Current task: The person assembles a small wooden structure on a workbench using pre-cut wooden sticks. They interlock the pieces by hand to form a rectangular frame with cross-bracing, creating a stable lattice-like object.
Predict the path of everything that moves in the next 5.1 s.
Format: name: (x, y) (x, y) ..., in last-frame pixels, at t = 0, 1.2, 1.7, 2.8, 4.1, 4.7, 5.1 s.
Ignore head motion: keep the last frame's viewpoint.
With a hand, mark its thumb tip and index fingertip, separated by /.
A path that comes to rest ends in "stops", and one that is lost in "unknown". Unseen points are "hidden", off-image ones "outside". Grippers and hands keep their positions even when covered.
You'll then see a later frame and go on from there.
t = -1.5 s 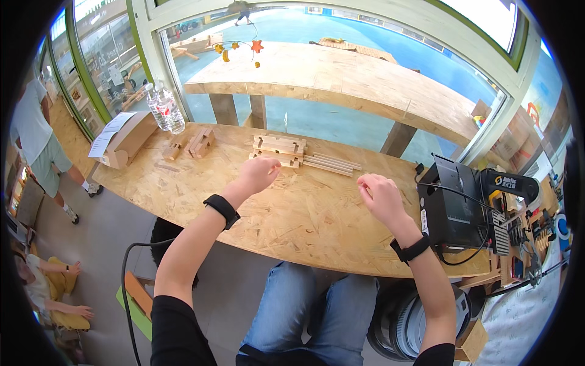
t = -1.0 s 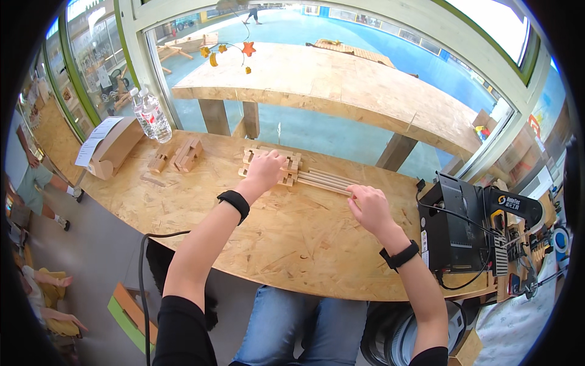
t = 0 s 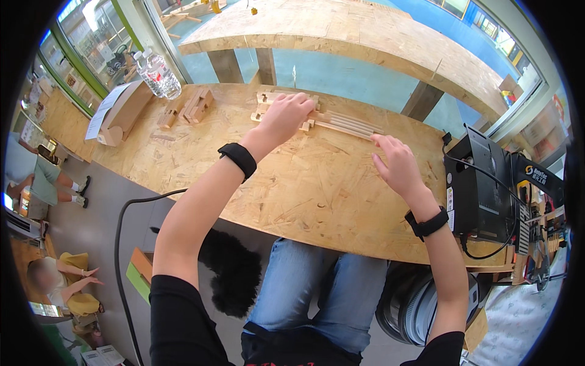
thin wooden dowel: hidden hidden hidden (357, 121) (373, 114) (395, 203) (386, 210)
left hand: (309, 115)/(308, 112) (322, 172)/(325, 161) (278, 108)/(281, 103) (347, 184)/(349, 176) (334, 208)/(337, 199) stops
right hand: (375, 155)/(375, 139) (376, 210)/(379, 197) (389, 156)/(391, 136) (371, 190)/(372, 185) (388, 141)/(386, 128) (390, 223)/(395, 203) (382, 213)/(387, 198)

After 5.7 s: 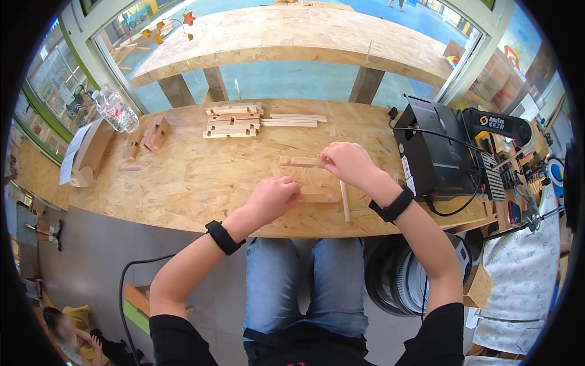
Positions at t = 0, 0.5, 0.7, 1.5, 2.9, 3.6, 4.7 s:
notched wooden rail: (310, 163) (341, 173) (340, 175) (339, 175) (314, 170) (309, 174) (307, 166)
thin wooden dowel: (345, 193) (345, 193) (345, 193) (341, 191) (311, 173) (308, 174) (308, 166)
left hand: (295, 200)/(296, 194) (296, 200)/(296, 194) (296, 200)/(295, 194) (298, 202)/(297, 195) (307, 174)/(305, 174) (313, 172)/(302, 178) (311, 168)/(307, 173)
right hand: (329, 164)/(329, 162) (353, 174)/(353, 171) (353, 174)/(354, 174) (354, 177)/(351, 176) (316, 176)/(316, 170) (311, 179)/(309, 170) (313, 174)/(322, 150)

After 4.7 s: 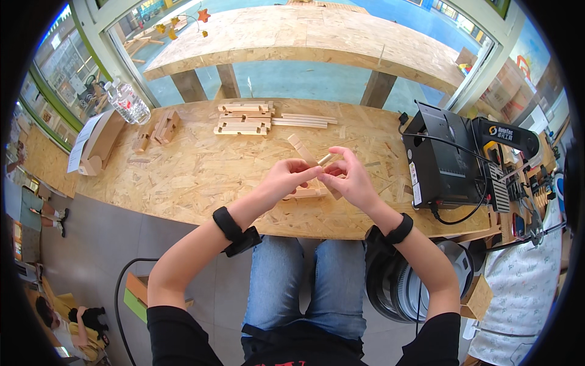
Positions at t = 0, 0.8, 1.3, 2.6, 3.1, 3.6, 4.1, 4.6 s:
notched wooden rail: (305, 193) (305, 193) (305, 193) (292, 178) (302, 193) (302, 199) stops
notched wooden rail: (314, 167) (315, 167) (310, 167) (303, 134) (299, 146) (302, 147) (302, 150) (306, 153)
thin wooden dowel: (315, 167) (315, 167) (308, 165) (298, 155) (300, 166) (303, 168) (304, 170) (306, 172)
left hand: (318, 169)/(314, 174) (319, 167)/(316, 171) (310, 163)/(307, 168) (295, 164)/(303, 153) (302, 175)/(304, 170) (307, 173)/(307, 170) (306, 176)/(306, 172) (307, 180)/(307, 176)
right hand: (320, 175)/(330, 152) (319, 175)/(320, 163) (317, 165)/(317, 155) (313, 184)/(310, 178) (315, 193)/(318, 186) (313, 199)/(310, 193) (312, 197)/(311, 189) (310, 200)/(307, 196)

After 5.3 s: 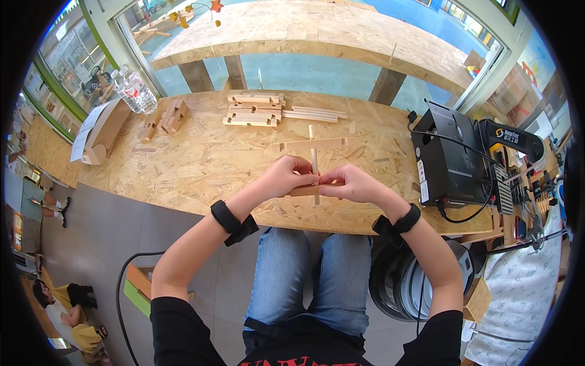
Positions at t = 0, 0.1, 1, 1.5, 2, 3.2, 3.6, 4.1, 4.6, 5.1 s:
notched wooden rail: (314, 190) (313, 190) (311, 164) (312, 166) (305, 164) (297, 188) (300, 191) (278, 180) (250, 179) (244, 178)
notched wooden rail: (314, 144) (313, 144) (330, 126) (326, 126) (315, 122) (327, 154) (332, 160) (300, 143) (274, 145) (268, 146)
thin wooden dowel: (314, 164) (314, 163) (322, 145) (321, 145) (309, 144) (311, 168) (317, 171) (288, 160) (262, 160) (255, 160)
left hand: (317, 179)/(314, 178) (316, 179)/(314, 176) (316, 164)/(315, 167) (313, 163)/(313, 164) (303, 160)/(303, 161) (296, 183)/(296, 184) (299, 185)/(299, 184) (277, 173)/(278, 174) (251, 175)/(252, 178) (244, 174)/(246, 177)
right hand: (322, 190)/(319, 187) (321, 190)/(318, 188) (319, 165)/(315, 168) (317, 167)/(312, 168) (318, 164)/(316, 162) (326, 157)/(328, 151) (331, 163)/(329, 152) (336, 128)/(336, 125) (321, 120)/(320, 119) (302, 114)/(302, 113)

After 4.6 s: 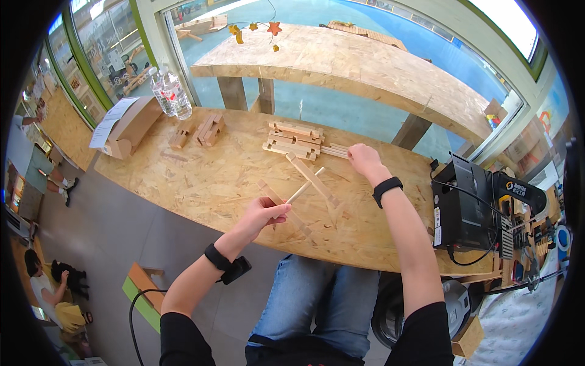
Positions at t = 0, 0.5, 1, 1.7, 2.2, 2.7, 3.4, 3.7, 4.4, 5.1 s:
notched wooden rail: (285, 208) (278, 205) (268, 203) (266, 205) (275, 211) (298, 210) (347, 224) (347, 228) (342, 233) (339, 224)
notched wooden rail: (313, 179) (305, 179) (294, 176) (292, 178) (299, 181) (329, 185) (387, 220) (385, 220) (381, 226) (373, 230)
thin wooden dowel: (299, 192) (291, 190) (282, 191) (280, 191) (288, 192) (314, 196) (364, 221) (364, 221) (361, 229) (354, 227)
thin wooden dowel: hidden hidden hidden hidden (348, 158) (367, 156) (356, 193) (353, 196) stops
left hand: (288, 205)/(285, 206) (281, 202)/(280, 205) (273, 204)/(273, 204) (270, 203)/(271, 204) (277, 204)/(278, 204) (300, 207)/(300, 204) (347, 227)/(343, 212) (346, 228)/(343, 212) (343, 230)/(343, 217) (340, 224)/(333, 212)
right hand: (352, 158)/(351, 157) (337, 150)/(336, 150) (305, 151)/(307, 150) (317, 148)/(317, 147) (358, 163)/(358, 162) (379, 162)/(378, 160) (379, 195)/(372, 191) (376, 198)/(368, 193) (372, 203)/(366, 194) (368, 207)/(367, 204)

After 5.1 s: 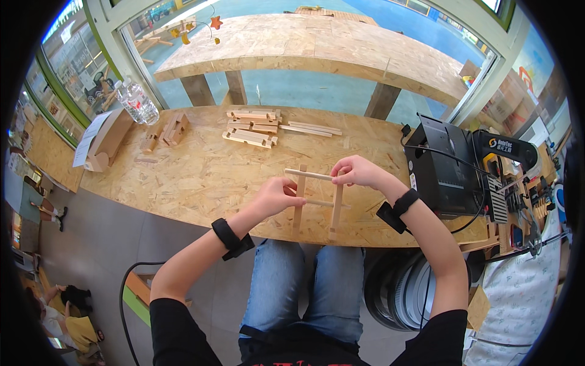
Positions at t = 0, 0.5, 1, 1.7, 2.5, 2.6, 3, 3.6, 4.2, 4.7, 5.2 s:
wooden bar with deep notches: (248, 140) (248, 140) (248, 140) (248, 140) (248, 140) (248, 140) (249, 138) (281, 142) (317, 167) (315, 170) (332, 151)
left hand: (304, 202)/(298, 191) (302, 204)/(294, 190) (291, 181)/(292, 177) (292, 179)/(295, 175) (249, 138)/(251, 133) (238, 133)/(239, 128) (239, 143)/(239, 140) (255, 144)/(254, 133) (305, 178)/(301, 173) (309, 184)/(301, 175) (295, 162)/(295, 151)
right hand: (333, 182)/(333, 178) (330, 186)/(329, 178) (345, 187)/(347, 183) (343, 185)/(345, 183) (306, 153)/(307, 151) (292, 143)/(293, 142) (280, 141)/(278, 140) (320, 143)/(320, 141) (335, 173)/(331, 164) (329, 166)/(330, 163) (329, 157)/(335, 153)

